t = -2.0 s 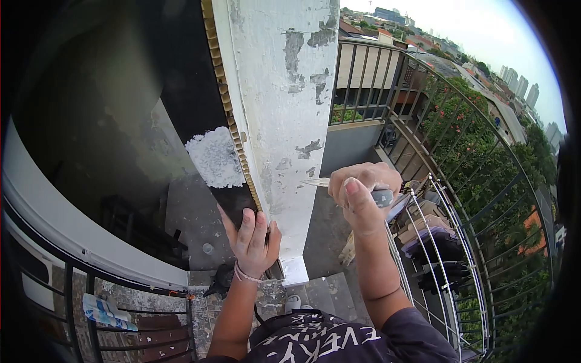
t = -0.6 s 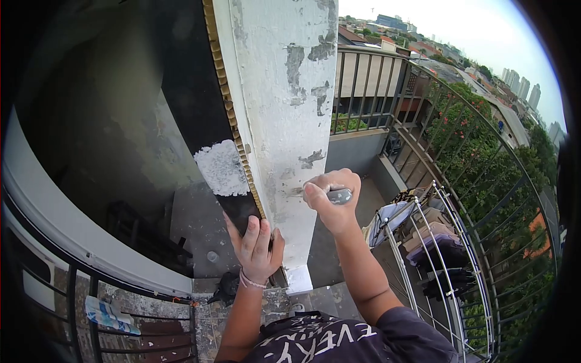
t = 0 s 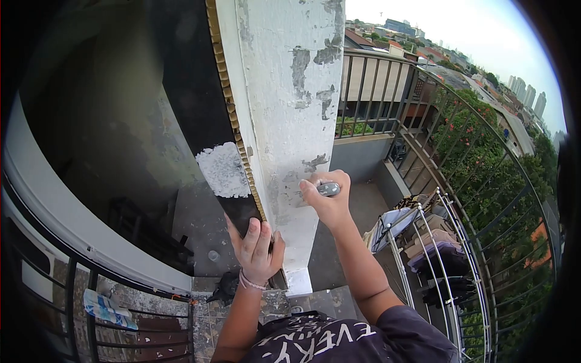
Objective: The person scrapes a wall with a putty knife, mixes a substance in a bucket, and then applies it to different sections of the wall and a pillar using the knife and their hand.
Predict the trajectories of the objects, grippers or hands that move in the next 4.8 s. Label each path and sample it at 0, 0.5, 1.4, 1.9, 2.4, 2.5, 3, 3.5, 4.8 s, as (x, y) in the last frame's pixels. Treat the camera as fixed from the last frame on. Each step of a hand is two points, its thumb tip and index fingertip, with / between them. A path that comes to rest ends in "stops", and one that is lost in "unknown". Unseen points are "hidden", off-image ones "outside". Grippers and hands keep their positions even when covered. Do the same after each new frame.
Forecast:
putty knife with gray handle: (320, 190) (341, 200) (345, 209) (346, 212) (324, 217) (333, 220) (339, 211) (334, 211) (318, 218)
left hand: (277, 235)/(265, 223) (277, 236)/(265, 224) (277, 235)/(263, 224) (276, 234)/(269, 225) (274, 234)/(283, 228) (273, 233)/(284, 227) (274, 236)/(293, 232) stops
right hand: (306, 186)/(322, 203) (331, 194)/(343, 209) (331, 209)/(347, 221) (340, 216)/(352, 228) (314, 218)/(325, 226) (324, 225)/(335, 231) (330, 219)/(346, 230) (334, 218)/(348, 231) (305, 213)/(316, 223)

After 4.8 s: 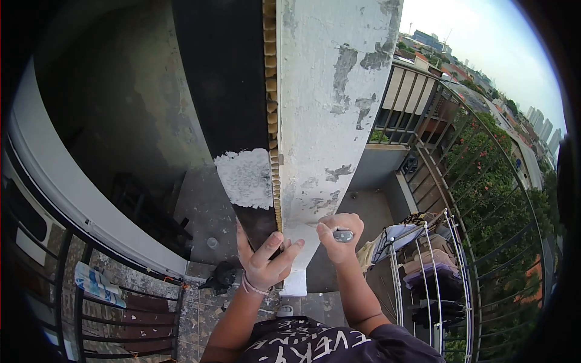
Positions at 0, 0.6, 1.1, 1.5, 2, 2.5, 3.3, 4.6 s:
putty knife with gray handle: (333, 231) (342, 242) (326, 249) (332, 242) (338, 249) (337, 239) (326, 257) (341, 283)
left hand: (285, 243)/(303, 244) (286, 243)/(300, 244) (289, 244)/(295, 241) (284, 253)/(281, 237) (284, 242)/(294, 243) (284, 242)/(299, 248) stops
right hand: (321, 224)/(330, 236) (333, 249)/(343, 257) (317, 252)/(327, 259) (319, 236)/(325, 247) (367, 265)/(345, 266) (344, 247)/(333, 255) (315, 280)/(316, 276) (343, 272)/(341, 278)

